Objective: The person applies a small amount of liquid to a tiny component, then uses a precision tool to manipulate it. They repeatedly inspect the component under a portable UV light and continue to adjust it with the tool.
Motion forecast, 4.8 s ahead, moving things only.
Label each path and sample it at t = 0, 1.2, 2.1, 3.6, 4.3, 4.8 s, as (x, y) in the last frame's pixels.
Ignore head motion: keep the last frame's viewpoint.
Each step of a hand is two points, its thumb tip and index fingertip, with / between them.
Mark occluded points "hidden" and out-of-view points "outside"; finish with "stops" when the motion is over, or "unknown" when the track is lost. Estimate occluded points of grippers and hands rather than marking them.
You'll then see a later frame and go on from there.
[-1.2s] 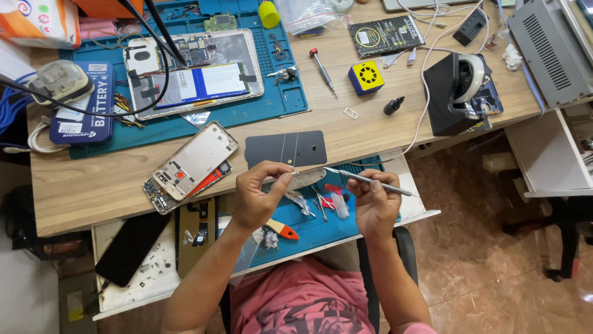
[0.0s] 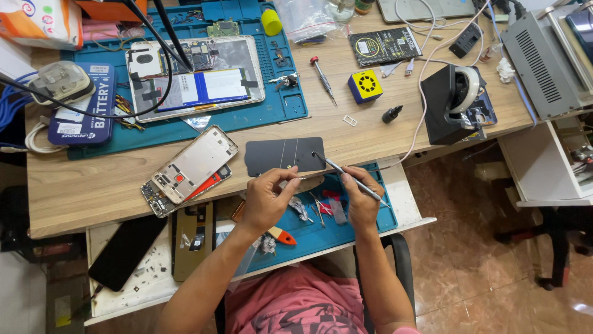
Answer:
silver precision knife: (351, 179) (349, 178) (359, 204) (350, 199) (348, 213) (345, 214)
tiny phone component: (303, 178) (303, 180) (303, 198) (294, 206) (297, 207) (297, 215)
left hand: (299, 180)/(301, 180) (299, 182)/(301, 181) (300, 198)/(301, 196) (292, 203)/(296, 203) (293, 204)/(297, 204) (295, 211)/(298, 211)
right hand: (344, 174)/(344, 168) (347, 174)/(346, 167) (360, 208)/(356, 202) (340, 195)/(330, 194) (325, 213)/(329, 204) (327, 221)/(332, 213)

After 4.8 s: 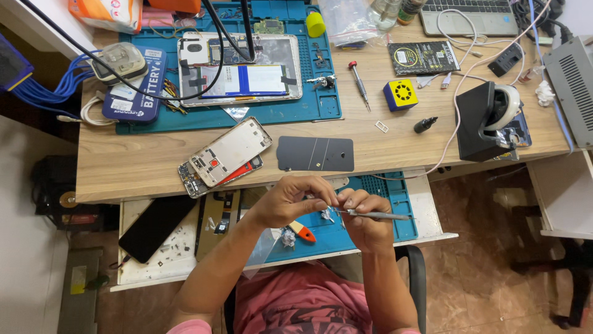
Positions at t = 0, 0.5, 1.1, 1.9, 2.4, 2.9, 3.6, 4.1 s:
silver precision knife: (372, 214) (370, 216) (371, 216) (371, 216) (371, 216) (371, 216) (378, 215) (359, 224)
left hand: (328, 204)/(331, 204) (329, 207)/(333, 208) (330, 210)/(334, 213) (330, 213)/(334, 214) (330, 214)/(334, 217) (330, 214)/(334, 217) (331, 212)/(335, 215) (320, 120)/(318, 120)
right hand: (353, 220)/(359, 212) (349, 224)/(357, 215) (350, 225)/(356, 216) (348, 226)/(356, 217) (349, 226)/(356, 217) (352, 226)/(357, 218) (361, 224)/(367, 218) (345, 223)/(344, 221)

